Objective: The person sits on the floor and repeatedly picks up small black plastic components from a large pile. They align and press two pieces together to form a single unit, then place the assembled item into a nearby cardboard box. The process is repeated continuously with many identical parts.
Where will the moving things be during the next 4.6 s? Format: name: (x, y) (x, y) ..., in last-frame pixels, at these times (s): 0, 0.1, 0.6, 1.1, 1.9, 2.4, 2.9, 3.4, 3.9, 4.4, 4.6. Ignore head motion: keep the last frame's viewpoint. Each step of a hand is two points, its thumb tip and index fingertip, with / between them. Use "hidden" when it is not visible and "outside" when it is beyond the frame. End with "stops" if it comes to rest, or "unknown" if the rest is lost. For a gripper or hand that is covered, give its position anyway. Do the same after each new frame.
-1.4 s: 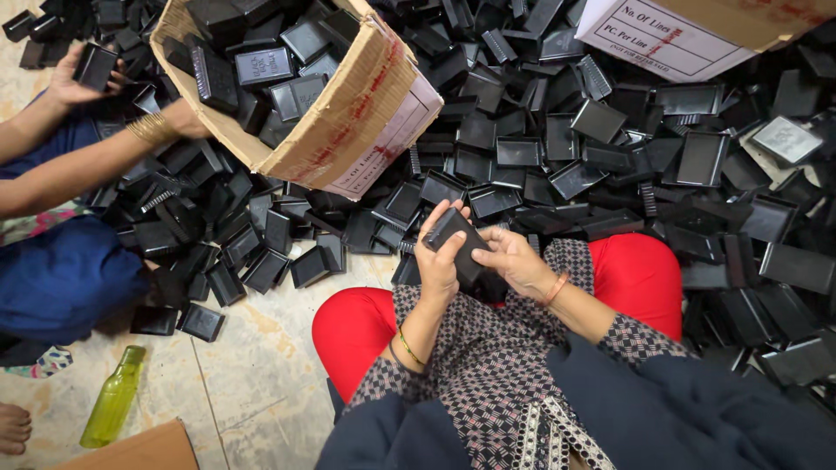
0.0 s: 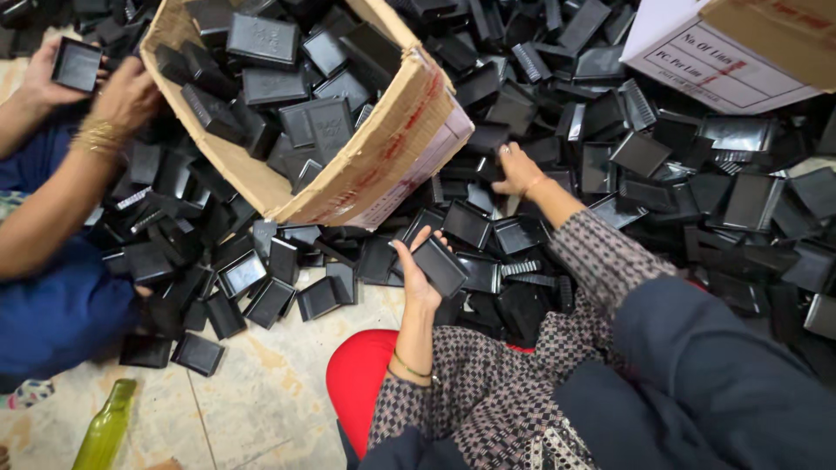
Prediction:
black plastic case half: (439, 265) (438, 265) (469, 275) (473, 290) (472, 274) (455, 314) (497, 277) (490, 281) (484, 291) (264, 79) hidden
black plastic case half: (489, 138) (488, 185) (479, 271) (477, 286) (500, 281) hidden hidden hidden hidden hidden hidden
black plastic case half: hidden hidden hidden hidden hidden (503, 155) (509, 281) (495, 282) (486, 290) (264, 79) hidden
black plastic case half: hidden hidden hidden hidden hidden hidden hidden hidden hidden (473, 180) (464, 269)
left hand: (394, 242)/(427, 227) (391, 242)/(429, 226) (428, 243)/(453, 224) (478, 275)/(463, 240) (452, 261)/(479, 272) (418, 271)/(443, 271) (444, 247)/(477, 230) (482, 269)/(467, 236) (485, 300)/(474, 284) (407, 198)/(356, 173) (454, 265)/(416, 245)
right hand: (489, 188)/(494, 156) (488, 211)/(490, 181) (476, 289)/(476, 254) (489, 291)/(479, 280) (496, 293)/(498, 290) (489, 188)/(480, 156) (494, 294)/(506, 243) (497, 286)/(496, 241) (491, 295)/(483, 275) (470, 201)/(471, 196) (469, 282)/(467, 277)

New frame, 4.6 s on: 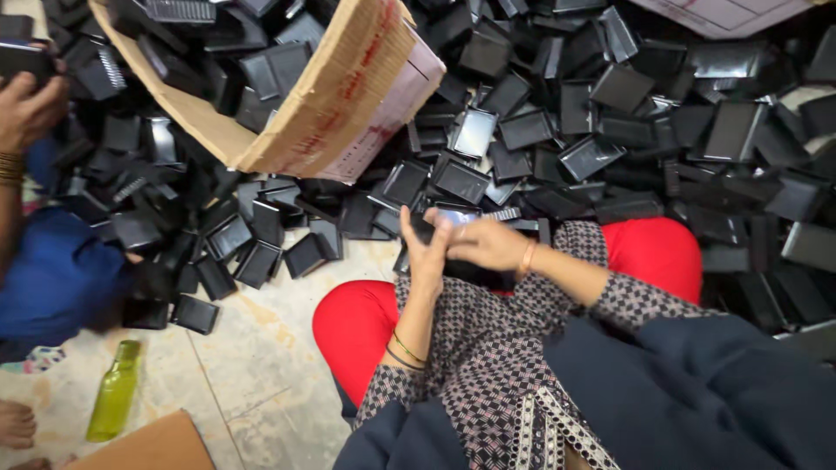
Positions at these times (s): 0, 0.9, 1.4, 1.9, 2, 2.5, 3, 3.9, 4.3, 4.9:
black plastic case half: (451, 222) (458, 202) (445, 233) (311, 85) (233, 25) (231, 91) stops
black plastic case half: hidden (468, 199) (454, 230) (314, 82) (236, 23) (231, 88) stops
black plastic case half: hidden hidden hidden (452, 213) (452, 213) (455, 247) (416, 279) (444, 216) (446, 218) (122, 18)
black plastic case half: hidden hidden hidden hidden hidden (510, 164) (472, 191) (472, 239) (455, 226) (121, 18)
black plastic case half: (526, 129) (526, 129) (526, 129) (526, 129) (526, 129) (526, 129) (526, 129) (526, 129) (526, 129) (491, 172)
left hand: (439, 218)/(401, 201) (428, 189)/(451, 182) (395, 194)/(436, 195) (260, 106)/(262, 108) (223, 72)/(190, 66) (426, 208)/(415, 195) (406, 245)/(408, 239) (449, 211)/(439, 187) (460, 216)/(449, 183) (425, 176)/(425, 171)
right hand: (453, 233)/(451, 228) (469, 236)/(476, 189) (465, 277)/(464, 226) (469, 190)/(474, 181) (466, 179)/(473, 173) (449, 214)/(449, 210) (477, 182)/(471, 168) (473, 267)/(471, 222) (474, 245)/(465, 223) (491, 192)/(493, 188)

